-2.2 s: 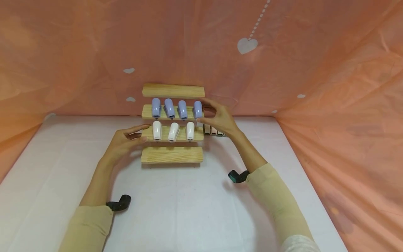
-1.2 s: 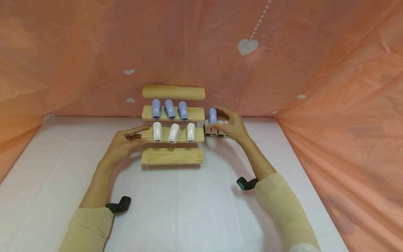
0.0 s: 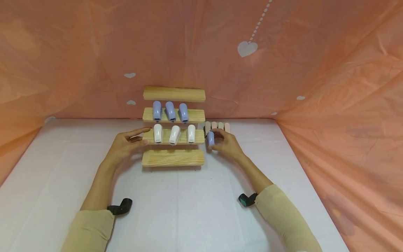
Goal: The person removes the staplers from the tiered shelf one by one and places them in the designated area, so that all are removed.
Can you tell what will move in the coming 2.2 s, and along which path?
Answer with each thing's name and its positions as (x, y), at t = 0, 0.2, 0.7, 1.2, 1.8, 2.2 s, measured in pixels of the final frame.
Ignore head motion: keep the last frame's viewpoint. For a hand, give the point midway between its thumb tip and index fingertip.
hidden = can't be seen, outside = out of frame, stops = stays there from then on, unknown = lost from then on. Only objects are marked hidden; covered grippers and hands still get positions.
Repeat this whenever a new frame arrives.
right hand: (207, 140) (206, 141) (205, 143) (208, 134) (203, 119) (194, 115)

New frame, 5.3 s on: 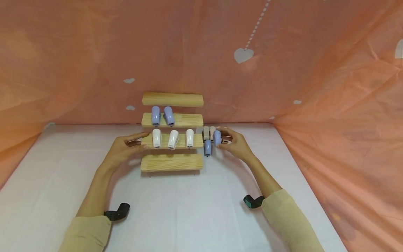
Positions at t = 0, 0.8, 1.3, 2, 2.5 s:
lavender mini stapler: (217, 138) (215, 146) stops
right hand: (214, 138) (212, 147) (213, 146) (213, 133) (205, 122)

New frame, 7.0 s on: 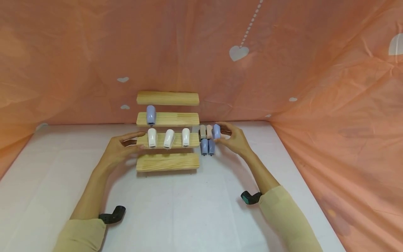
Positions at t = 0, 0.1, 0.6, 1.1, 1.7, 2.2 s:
lavender mini stapler: (217, 132) (217, 133) (218, 141) (219, 145) stops
right hand: (213, 133) (213, 134) (216, 141) (215, 146) (215, 146) unknown

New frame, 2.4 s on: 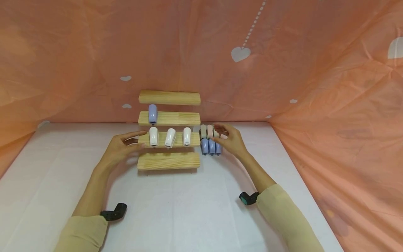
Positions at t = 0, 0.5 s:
right hand: (210, 132) (203, 122)

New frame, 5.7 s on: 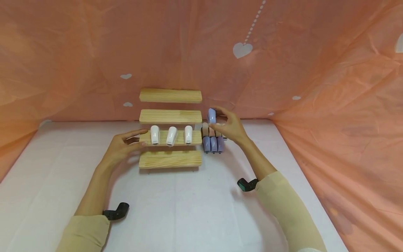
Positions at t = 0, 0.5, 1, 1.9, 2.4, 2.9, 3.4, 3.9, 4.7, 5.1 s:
lavender mini stapler: (212, 116) (221, 125) (227, 134) (227, 144) stops
right hand: (208, 116) (219, 126) (225, 134) (223, 145) (224, 143) (221, 138) (212, 137) (198, 137) (187, 135) (187, 136)

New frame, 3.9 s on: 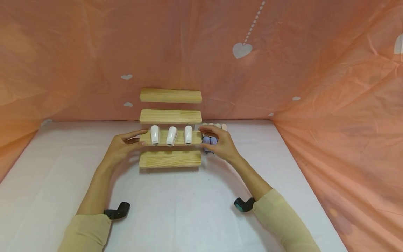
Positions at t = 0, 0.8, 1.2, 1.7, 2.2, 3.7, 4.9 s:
white mini stapler: (188, 134) (188, 135) (188, 136) (198, 138) (209, 142) (212, 158) (213, 162)
right hand: (198, 137) (187, 135) (186, 136) (196, 138) (207, 142) (210, 158) (196, 140)

